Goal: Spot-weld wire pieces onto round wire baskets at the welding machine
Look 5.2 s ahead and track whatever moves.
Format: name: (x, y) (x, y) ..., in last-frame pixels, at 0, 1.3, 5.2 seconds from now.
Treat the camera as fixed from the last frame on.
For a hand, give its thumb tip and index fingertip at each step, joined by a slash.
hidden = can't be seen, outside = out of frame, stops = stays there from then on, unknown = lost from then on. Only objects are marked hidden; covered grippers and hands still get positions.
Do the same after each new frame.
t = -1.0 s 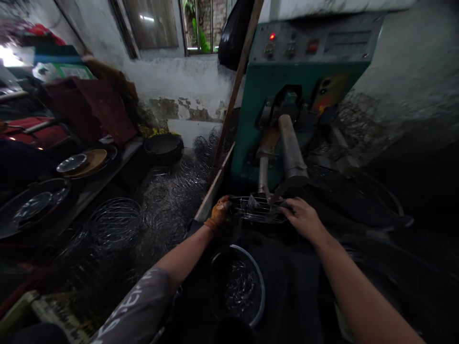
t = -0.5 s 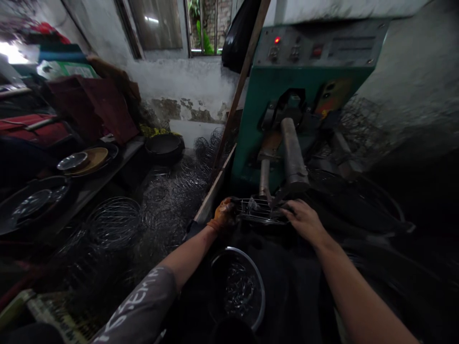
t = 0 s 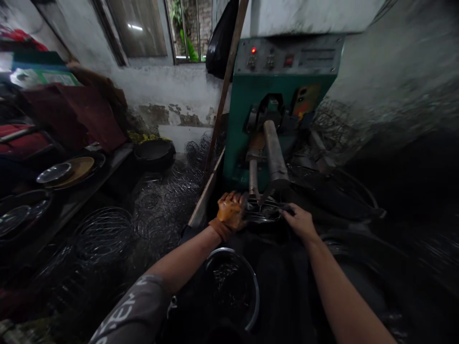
round wire basket: (261, 208) (255, 210) (248, 211)
left hand: (251, 219)/(247, 196) (237, 219)/(230, 198) (234, 219)/(230, 202)
right hand: (281, 210)/(281, 210) (278, 206)/(275, 202) (267, 208)/(263, 209)

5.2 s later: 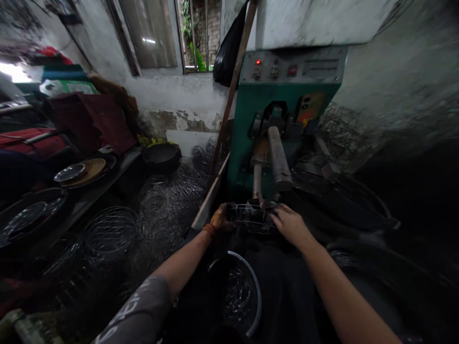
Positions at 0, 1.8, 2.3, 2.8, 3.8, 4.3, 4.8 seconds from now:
round wire basket: (252, 216) (250, 213) (259, 217) (264, 220) (261, 215) (268, 216) (266, 214)
right hand: (270, 213)/(266, 214) (269, 211)/(264, 213) (287, 215)/(285, 211) (285, 222)/(285, 223) (287, 215)/(284, 214) (291, 221)/(290, 220) (287, 223)/(288, 224)

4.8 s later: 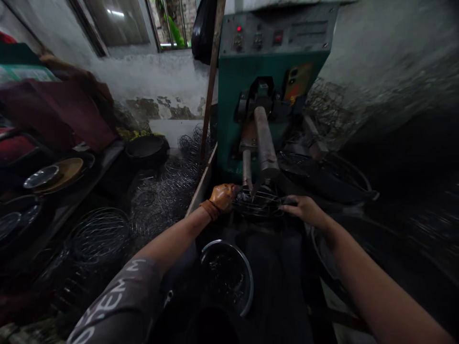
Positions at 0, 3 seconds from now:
round wire basket: (257, 200) (242, 200)
right hand: (278, 206)/(279, 207) (258, 196)/(252, 198)

